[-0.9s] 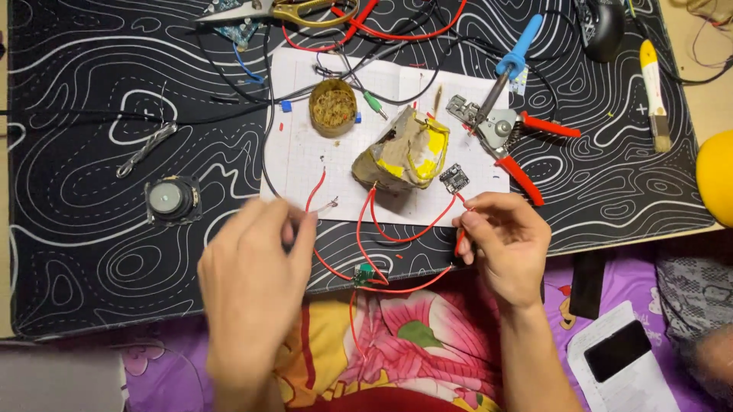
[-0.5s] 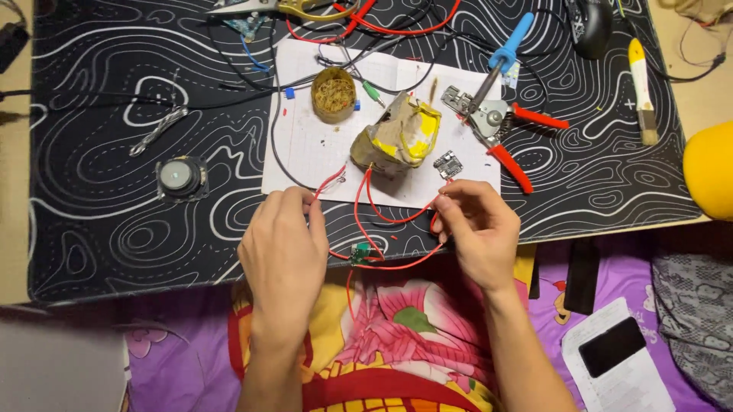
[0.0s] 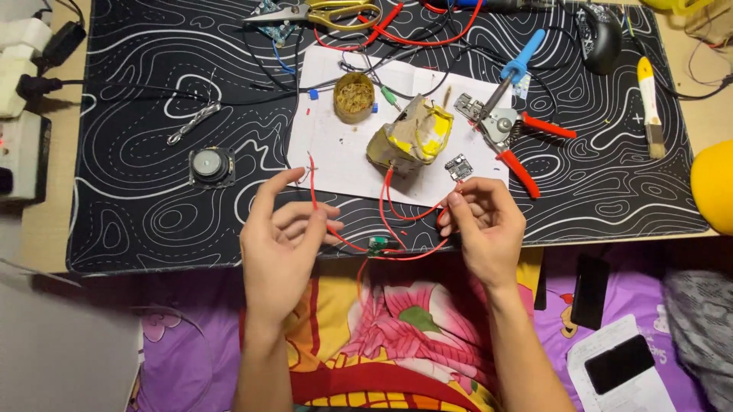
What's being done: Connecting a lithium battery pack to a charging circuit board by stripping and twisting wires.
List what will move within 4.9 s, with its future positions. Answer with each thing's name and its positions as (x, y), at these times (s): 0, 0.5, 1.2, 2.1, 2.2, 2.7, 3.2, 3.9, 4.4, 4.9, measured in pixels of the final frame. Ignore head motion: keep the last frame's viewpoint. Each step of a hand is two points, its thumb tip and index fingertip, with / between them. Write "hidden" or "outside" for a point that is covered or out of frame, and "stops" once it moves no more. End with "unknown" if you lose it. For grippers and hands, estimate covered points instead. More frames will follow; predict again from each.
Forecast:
red wires with small green circuit board: (384, 245) (385, 242) (384, 242) (388, 239) (393, 243) (450, 228) (454, 204) (382, 210) (447, 202) (454, 211)
small black charging circuit board: (458, 168) (458, 168) (458, 168) (458, 168) (458, 168) (477, 169) (477, 170) (475, 177) (475, 173) (477, 171)
left hand: (321, 217)/(299, 172) (315, 219)/(277, 133) (334, 199)/(326, 146) (364, 216)/(380, 186) (369, 219)/(386, 187) (435, 217)/(455, 193) (421, 206)/(437, 182) (439, 234)/(452, 201) (447, 204)/(451, 191) (455, 212)/(461, 204)
right hand: (456, 196)/(459, 189) (455, 197)/(461, 189) (432, 208)/(438, 203) (455, 203)/(463, 201) (472, 198)/(479, 198) (502, 204)/(507, 199) (400, 244)/(397, 228) (413, 232)/(401, 203) (445, 220)/(455, 211) (452, 226)/(474, 212)

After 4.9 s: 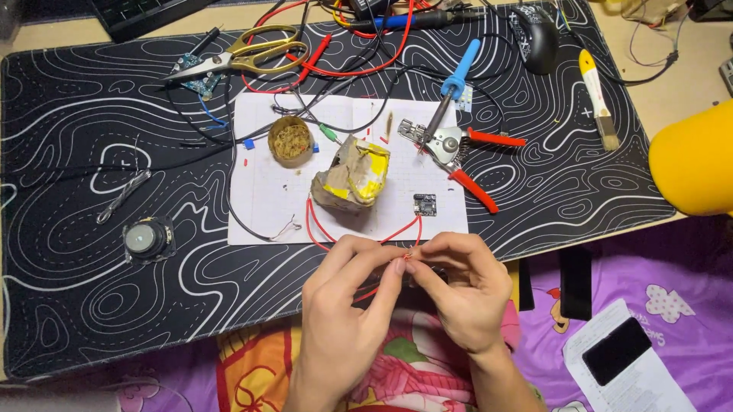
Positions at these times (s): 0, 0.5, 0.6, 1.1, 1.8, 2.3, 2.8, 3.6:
red wires with small green circuit board: (403, 255) (402, 259) (401, 260) (408, 262) (415, 262) (409, 255) (420, 250) (422, 246)
small black charging circuit board: (425, 204) (415, 212) stops
left hand: (397, 263)/(404, 252) (399, 268)/(404, 269) (397, 267)/(402, 269) (409, 272)/(410, 273) (416, 272)/(419, 272) (407, 262)/(409, 262) (407, 257)/(410, 256) (412, 245)/(406, 266)
right hand: (407, 265)/(428, 248) (418, 271)/(412, 260) (418, 270)/(413, 260) (426, 258)/(431, 270) (433, 261)/(447, 281) (441, 272)/(426, 251) (430, 241)/(450, 277) (432, 247)/(436, 263)

